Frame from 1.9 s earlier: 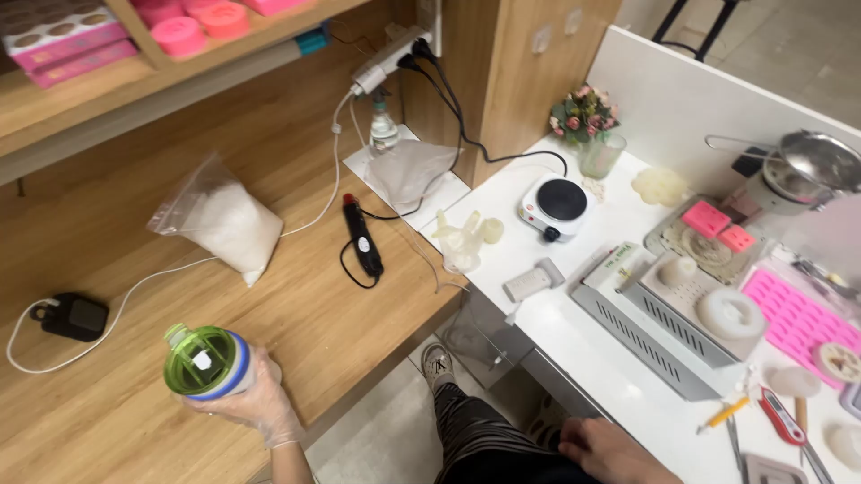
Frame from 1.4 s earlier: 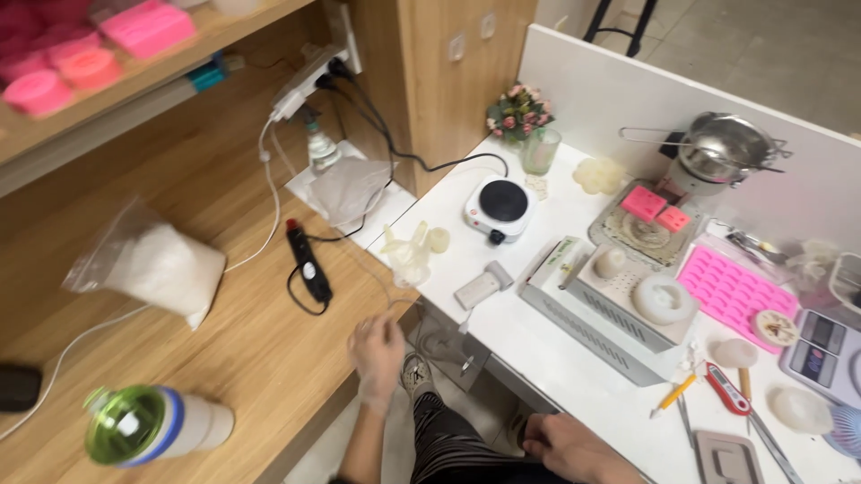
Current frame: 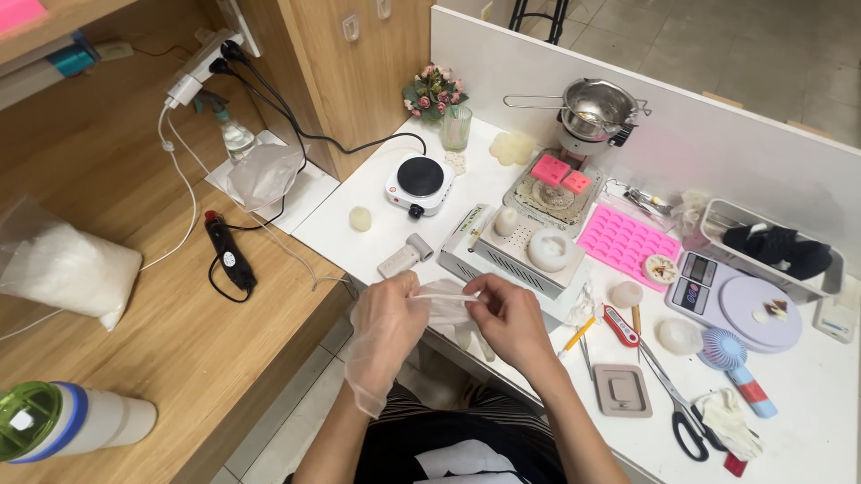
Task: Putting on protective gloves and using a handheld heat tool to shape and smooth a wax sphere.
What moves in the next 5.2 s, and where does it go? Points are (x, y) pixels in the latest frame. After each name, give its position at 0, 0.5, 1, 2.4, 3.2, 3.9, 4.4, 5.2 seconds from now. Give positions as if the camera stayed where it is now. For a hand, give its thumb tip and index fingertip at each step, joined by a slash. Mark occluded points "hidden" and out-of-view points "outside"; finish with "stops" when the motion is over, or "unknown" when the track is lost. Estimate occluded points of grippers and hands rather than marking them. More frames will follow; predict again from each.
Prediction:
translucent disposable glove: (448, 312) (452, 307) (458, 299) hidden (477, 278) (477, 299) (500, 302) (497, 300)
left hand: (414, 304)/(413, 311) (424, 304)/(429, 312) (463, 345)/(463, 345) (468, 313)/(478, 309) (446, 305)/(448, 298) (419, 266)/(442, 273) (381, 268)/(391, 268) (441, 302)/(444, 326)
right hand: (473, 310)/(467, 297) (476, 322)/(461, 304) (485, 298)/(466, 281) (430, 347)/(432, 345) (464, 275)/(451, 265) (533, 260)/(459, 274) (543, 270)/(492, 276) (533, 282)/(494, 277)

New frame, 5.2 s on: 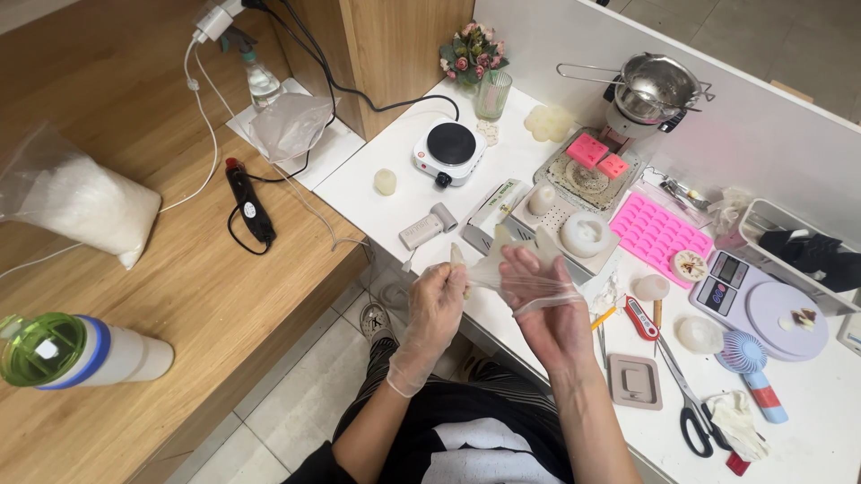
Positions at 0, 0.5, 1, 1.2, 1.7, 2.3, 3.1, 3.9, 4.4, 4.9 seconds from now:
translucent disposable glove: (521, 272) (526, 262) (503, 275) (498, 273) (499, 275) (499, 278) (438, 228) (540, 187) (523, 208) (511, 222)
left hand: (465, 268)/(466, 293) (529, 311)/(525, 281) (511, 308)/(504, 298) (489, 284)/(491, 279) (471, 270)/(478, 269) (478, 294)/(478, 302) (514, 258)/(480, 290) (526, 220)/(534, 224) (531, 255)/(524, 251) (490, 208)/(495, 209)
right hand: (563, 256)/(523, 248) (552, 249)/(506, 233) (517, 258)/(484, 263) (501, 260)/(463, 270) (464, 271)/(458, 269) (460, 291)/(464, 263) (454, 229)/(472, 207) (581, 166)/(550, 143) (557, 184)/(511, 180) (516, 188)/(509, 185)

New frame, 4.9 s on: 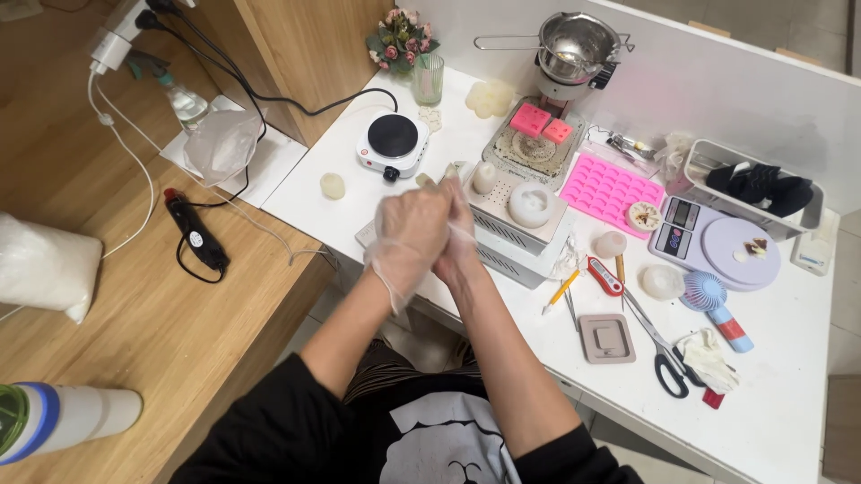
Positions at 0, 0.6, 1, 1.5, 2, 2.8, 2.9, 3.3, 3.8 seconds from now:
translucent disposable glove: (457, 215) (454, 208) (448, 218) (491, 220) (475, 207) (468, 225) (472, 220) (468, 229) (461, 237)
left hand: (432, 204)/(438, 204) (423, 235)/(425, 220) (448, 263)/(451, 263) (482, 271)/(479, 271) (473, 263)/(482, 265) (417, 190)/(416, 196) (425, 193)/(422, 200) (426, 174)/(419, 171) (414, 171)/(419, 172)
right hand: (456, 180)/(453, 177) (499, 164)/(412, 157) (498, 162)/(425, 174) (571, 180)/(485, 136) (533, 160)/(464, 133) (533, 162)/(453, 136) (538, 163)/(462, 134) (531, 169)/(459, 124) (521, 169)/(438, 129)

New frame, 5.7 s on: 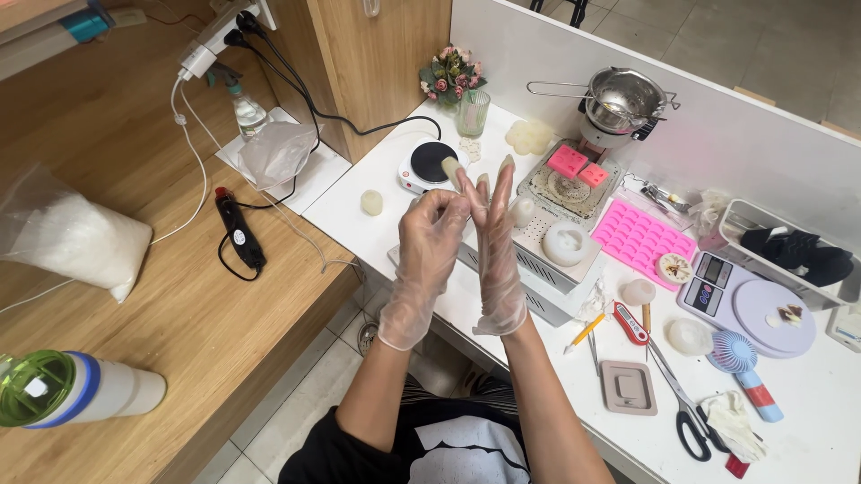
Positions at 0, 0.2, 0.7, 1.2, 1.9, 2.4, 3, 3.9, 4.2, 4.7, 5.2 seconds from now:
translucent disposable glove: (496, 262) (485, 268) (486, 263) (484, 254) (491, 259) (479, 274) (481, 265) (513, 262) (503, 251) (504, 253) (481, 240)
left hand: (467, 201)/(467, 211) (473, 207)/(464, 214) (470, 223)/(470, 227) (450, 218)/(455, 226) (452, 229)/(453, 234) (452, 238)/(436, 242) (459, 226)/(455, 220) (509, 284)/(489, 251) (515, 276)/(507, 279) (493, 252)/(506, 229) (506, 258)/(503, 273)
right hand: (496, 222)/(500, 164) (441, 227)/(496, 164) (444, 217)/(494, 166) (459, 272)/(452, 167) (451, 250)/(441, 204) (462, 273)/(434, 210) (438, 265)/(460, 177) (531, 205)/(505, 172) (528, 198)/(481, 195) (508, 198)/(480, 201) (505, 213)/(468, 212)

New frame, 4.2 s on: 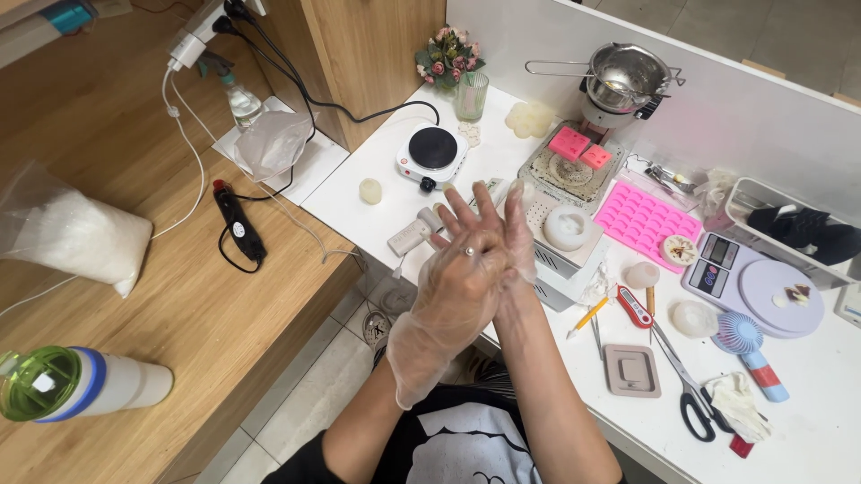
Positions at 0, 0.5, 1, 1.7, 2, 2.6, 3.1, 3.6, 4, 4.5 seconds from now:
translucent disposable glove: (503, 239) (505, 242) (482, 229) (528, 238) (524, 239) (523, 233) (542, 239) (589, 233) (555, 246) (546, 248)
left hand: (515, 265)/(507, 267) (493, 241)/(506, 217) (507, 247)/(504, 262) (525, 275)/(522, 262) (501, 265)/(502, 246) (490, 256)/(493, 263) (520, 280)/(510, 283) (547, 301)/(547, 297) (510, 193)/(512, 181) (509, 189)/(502, 198)
right hand: (528, 185)/(481, 184) (509, 186)/(481, 191) (506, 202)/(469, 202) (591, 189)/(522, 176) (579, 199)/(525, 184) (557, 196)/(540, 160) (607, 200)/(550, 145) (686, 191)/(618, 116) (633, 179)/(540, 127) (622, 182)/(540, 125)

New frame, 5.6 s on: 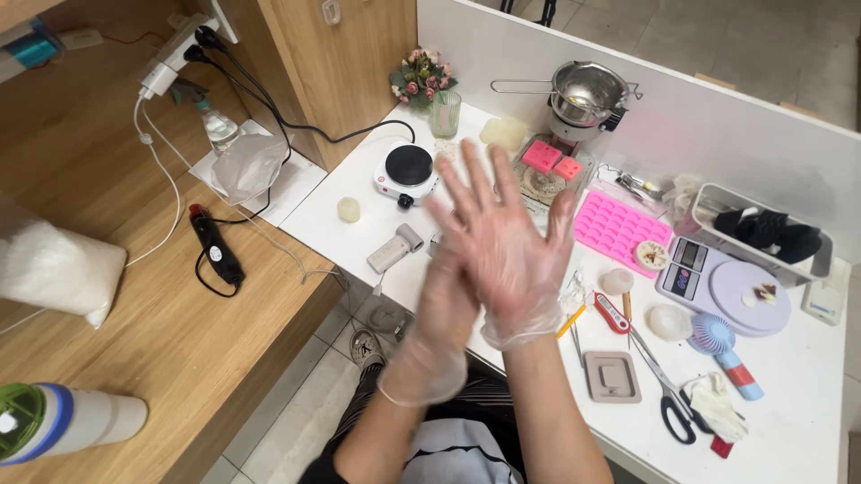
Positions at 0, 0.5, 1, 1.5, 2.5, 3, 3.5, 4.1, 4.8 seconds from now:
translucent disposable glove: (514, 262) (532, 288) (490, 328) (497, 342) (473, 343) (466, 362) (459, 366) (457, 368) (521, 326)
left hand: (460, 236)/(470, 188) (521, 263)/(537, 221) (432, 230)/(449, 229) (412, 250)/(435, 251) (341, 271)/(424, 190) (336, 281)/(420, 199) (316, 253)/(395, 191) (409, 237)/(399, 171) (485, 272)/(493, 219)
right hand: (568, 191)/(483, 148) (578, 217)/(501, 154) (478, 308)/(425, 245) (440, 338)/(426, 301) (422, 280)/(401, 267) (450, 305)/(434, 328) (423, 314)/(430, 354) (408, 322)/(422, 347) (460, 268)/(463, 263)

